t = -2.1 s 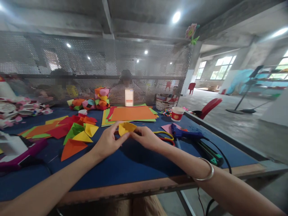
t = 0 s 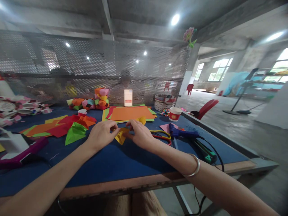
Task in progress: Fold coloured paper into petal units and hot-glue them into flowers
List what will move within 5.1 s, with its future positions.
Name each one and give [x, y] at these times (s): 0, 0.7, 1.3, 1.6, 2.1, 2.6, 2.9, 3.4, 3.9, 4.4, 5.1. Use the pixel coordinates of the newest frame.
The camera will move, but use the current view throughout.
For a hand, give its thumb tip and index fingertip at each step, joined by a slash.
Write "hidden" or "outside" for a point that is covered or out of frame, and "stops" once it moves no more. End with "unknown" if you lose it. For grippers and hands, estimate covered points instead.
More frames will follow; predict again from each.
yellow folded paper petal: [122, 136] [120, 140] [123, 130] [126, 128] [126, 128] [130, 131] [129, 131] [127, 132] [126, 133] [129, 127] [125, 132]
yellow folded paper petal: [84, 136] [84, 136] [84, 136] [84, 136] [94, 132] [123, 127] [122, 128] [121, 129] [122, 133] [114, 119] [120, 130]
left hand: [118, 129]/[116, 133] [127, 129]/[123, 132] [126, 139]/[126, 129] [122, 136]/[123, 133] [94, 131]/[99, 133] [123, 127]/[117, 134] [123, 128]/[121, 128] [123, 128]/[119, 130] [123, 129]/[121, 131] [115, 120]/[112, 121] [120, 134]/[121, 127]
right hand: [125, 134]/[126, 128] [126, 134]/[126, 135] [131, 131]/[129, 131] [133, 129]/[133, 131] [133, 130]/[134, 131] [132, 133]/[133, 133] [129, 134]/[131, 134] [126, 132]/[130, 134] [127, 134]/[125, 132] [134, 130]/[134, 129] [130, 133]/[133, 133]

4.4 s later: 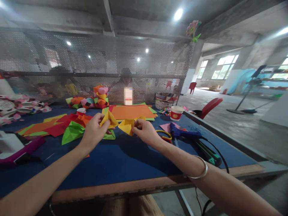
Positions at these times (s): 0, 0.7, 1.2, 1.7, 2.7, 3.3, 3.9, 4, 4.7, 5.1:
yellow folded paper petal: [126, 127] [122, 132] [125, 130] [124, 132] [119, 133] [120, 137] [119, 136] [119, 136] [123, 136] [123, 135]
yellow folded paper petal: [109, 119] [116, 130] hidden hidden hidden hidden hidden hidden hidden hidden
left hand: [113, 120]/[109, 120] [117, 134]/[119, 126] [127, 139]/[130, 126] [127, 128]/[125, 128] [124, 134]/[124, 129] [126, 137]/[121, 135] [125, 136]/[121, 133] [126, 136]/[121, 134] [127, 131]/[125, 133] [128, 129]/[124, 131]
right hand: [133, 129]/[132, 129] [128, 132]/[131, 133] [132, 131]/[134, 132] [131, 131]/[133, 134] [124, 134]/[127, 131] [127, 134]/[129, 137] [124, 136]/[126, 134] [123, 136]/[125, 135] [128, 133]/[124, 130] [129, 131]/[122, 127]

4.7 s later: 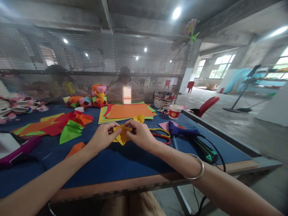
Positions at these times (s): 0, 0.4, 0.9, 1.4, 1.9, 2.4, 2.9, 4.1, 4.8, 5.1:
left hand: [126, 130]/[124, 131] [127, 127]/[124, 130] [126, 128]/[122, 130] [125, 128]/[123, 130] [126, 130]/[123, 132] [125, 131]/[124, 133] [125, 131]/[124, 132] [123, 131]/[124, 134] [120, 131]/[119, 135] [116, 125]/[115, 129]
right hand: [128, 132]/[124, 129] [128, 130]/[121, 125] [128, 129]/[120, 125] [126, 130]/[122, 127] [125, 129]/[129, 130] [125, 130]/[127, 128] [128, 130]/[120, 129] [125, 130]/[125, 134] [125, 131]/[124, 134] [120, 128]/[126, 133]

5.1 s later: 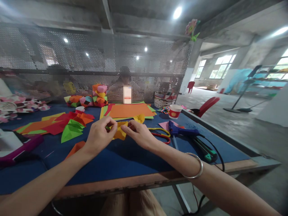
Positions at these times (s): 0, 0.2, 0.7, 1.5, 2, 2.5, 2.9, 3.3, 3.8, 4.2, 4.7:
yellow folded paper petal: [120, 131] [121, 130] [124, 128] [122, 140] [124, 134] [123, 136] [123, 136] [123, 140] [124, 143] [121, 127] [122, 135]
left hand: [116, 124]/[116, 128] [116, 124]/[116, 128] [118, 127]/[117, 129] [125, 130]/[124, 133] [126, 128]/[125, 132] [123, 130]/[122, 134] [124, 129]/[123, 133] [122, 131]/[122, 136] [119, 133]/[118, 138] [116, 123]/[115, 125] [126, 127]/[125, 128]
right hand: [120, 127]/[127, 133] [123, 130]/[129, 136] [127, 125]/[129, 127] [126, 133]/[127, 136] [128, 129]/[124, 128] [128, 132]/[121, 132] [127, 129]/[122, 130] [126, 132]/[124, 134] [127, 133]/[125, 137] [125, 129]/[129, 131] [128, 130]/[126, 131]

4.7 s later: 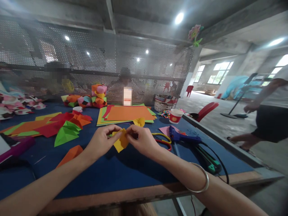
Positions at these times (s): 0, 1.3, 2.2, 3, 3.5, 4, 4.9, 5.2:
yellow folded paper petal: [121, 141] [120, 142] [122, 144] [123, 148] [118, 132] [123, 137] [122, 139] [122, 139]
left hand: [126, 132]/[124, 133] [124, 135]/[123, 134] [122, 134]/[122, 139] [120, 138]/[119, 145] [116, 128]/[114, 130] [124, 135]/[122, 132] [126, 136]/[122, 139] [127, 137]/[122, 139]
right hand: [128, 136]/[126, 137] [127, 135]/[121, 134] [126, 137]/[124, 138] [128, 139]/[128, 144] [122, 132]/[124, 136] [130, 134]/[127, 133] [128, 129]/[126, 131] [162, 127]/[156, 128]

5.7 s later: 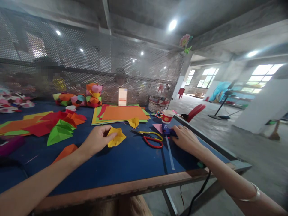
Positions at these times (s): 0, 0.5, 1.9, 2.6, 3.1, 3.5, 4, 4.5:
yellow folded paper petal: [116, 137] [115, 137] [119, 143] [115, 138] [109, 132] stops
blue hot glue gun: [168, 131] [164, 122] hidden [143, 122] [127, 133] stops
pink paper square: [158, 127] [152, 118] hidden [162, 132] stops
left hand: [122, 135]/[116, 138] [122, 135]/[117, 136] [128, 143]/[125, 145] [123, 137]/[120, 139] [113, 129]/[112, 130] stops
right hand: [174, 136]/[171, 131] [167, 128]/[164, 121] unknown

